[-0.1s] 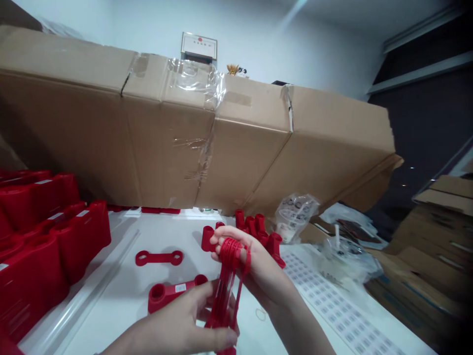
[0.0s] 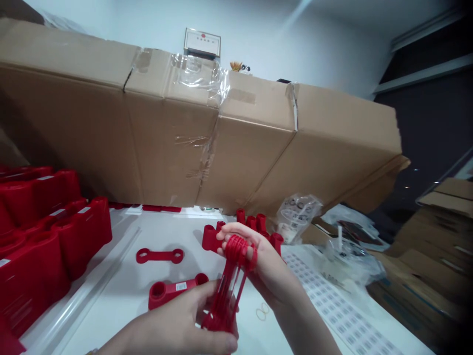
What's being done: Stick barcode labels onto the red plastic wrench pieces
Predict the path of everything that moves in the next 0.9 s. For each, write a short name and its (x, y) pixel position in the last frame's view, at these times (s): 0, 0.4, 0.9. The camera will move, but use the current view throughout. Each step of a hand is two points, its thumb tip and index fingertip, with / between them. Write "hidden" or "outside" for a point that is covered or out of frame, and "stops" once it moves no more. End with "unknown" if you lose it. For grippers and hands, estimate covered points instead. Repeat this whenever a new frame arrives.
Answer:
bunch of red plastic wrenches: (228, 283) (223, 271) (215, 269)
left hand: (237, 350)/(235, 317) (219, 313)/(218, 294) (206, 288)/(214, 297)
right hand: (222, 241)/(221, 229) (237, 240)/(237, 238) (231, 228)/(248, 242)

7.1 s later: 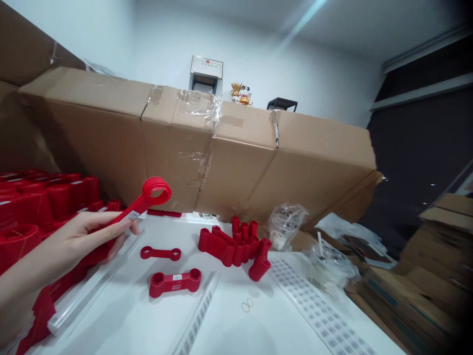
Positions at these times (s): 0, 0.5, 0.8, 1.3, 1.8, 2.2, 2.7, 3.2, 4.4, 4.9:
bunch of red plastic wrenches: (127, 213) (136, 223) (142, 229) (150, 238) (176, 262) (174, 267) (175, 274) stops
bunch of red plastic wrenches: hidden hidden hidden hidden hidden hidden hidden hidden (219, 240) (214, 251)

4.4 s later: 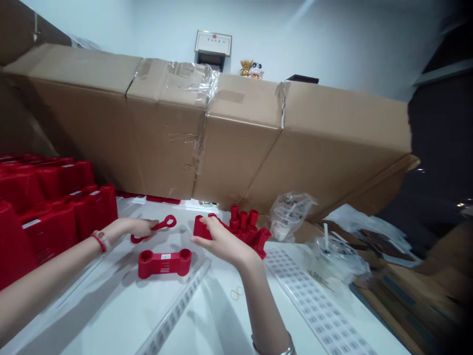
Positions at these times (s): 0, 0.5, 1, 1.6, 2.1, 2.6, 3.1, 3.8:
strip of barcode labels: (177, 308) (177, 308) (190, 275) (178, 232) (164, 235) (168, 239) (150, 240) (151, 236)
bunch of red plastic wrenches: (205, 226) (194, 236) (212, 214) (159, 228) (150, 229) (150, 244) (135, 264) (141, 254)
right hand: (192, 236)/(197, 223) (205, 239)/(221, 253) (226, 219)/(233, 239) (180, 232)/(186, 239) (168, 238)/(175, 241) (159, 251)/(173, 256) (140, 272)/(157, 270) (141, 258)/(155, 264)

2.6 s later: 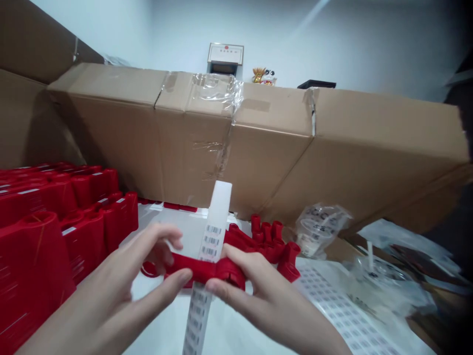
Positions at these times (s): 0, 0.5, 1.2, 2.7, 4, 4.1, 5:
strip of barcode labels: (208, 261) (189, 262) (190, 256) (209, 276) (213, 266) (211, 264) (212, 260)
bunch of red plastic wrenches: (194, 268) (178, 290) (180, 277) (199, 262) (197, 244) (194, 241) (197, 250)
left hand: (184, 267)/(182, 240) (189, 258)/(184, 253) (187, 232)/(181, 239) (192, 252)/(186, 273) unknown
right hand: (205, 278)/(215, 282) (186, 301)/(201, 298) (181, 282)/(196, 290) (207, 257)/(223, 280) (212, 242)/(221, 262) (211, 242)/(218, 261) (221, 253)/(216, 260)

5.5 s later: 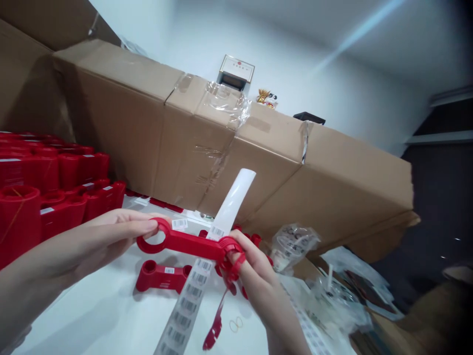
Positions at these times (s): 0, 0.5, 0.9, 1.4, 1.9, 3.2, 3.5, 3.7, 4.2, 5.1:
bunch of red plastic wrenches: (194, 246) (193, 246) (195, 253) (193, 253) (194, 253) (196, 243) (196, 250) (198, 244) (193, 253) (194, 258)
right hand: (225, 244)/(221, 257) (227, 241)/(220, 260) (220, 243)/(213, 265) (218, 240)/(209, 264) (218, 243)/(211, 268) (229, 237)/(222, 254) (226, 235)/(224, 253) (229, 238)/(224, 253) (226, 242)/(218, 260) (221, 245)/(217, 266)

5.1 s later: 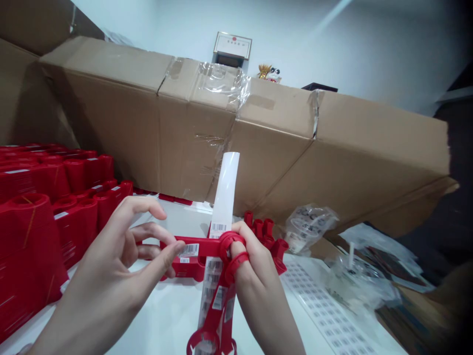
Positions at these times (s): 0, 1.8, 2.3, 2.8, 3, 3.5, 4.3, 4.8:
strip of barcode labels: (217, 247) (210, 246) (222, 253) (227, 246) (219, 249) (177, 252) (186, 244) (190, 241)
bunch of red plastic wrenches: (202, 248) (194, 235) (199, 239) (200, 247) (200, 249) (154, 293) (161, 276) (167, 270)
left hand: (181, 232)/(166, 218) (185, 217)/(172, 211) unknown
right hand: (231, 232)/(228, 254) (227, 234)/(217, 245) (234, 222)/(236, 234) (233, 233)/(236, 246) (230, 242)/(228, 255) (205, 282)/(184, 281) (201, 268)/(184, 269) (204, 269)/(191, 269)

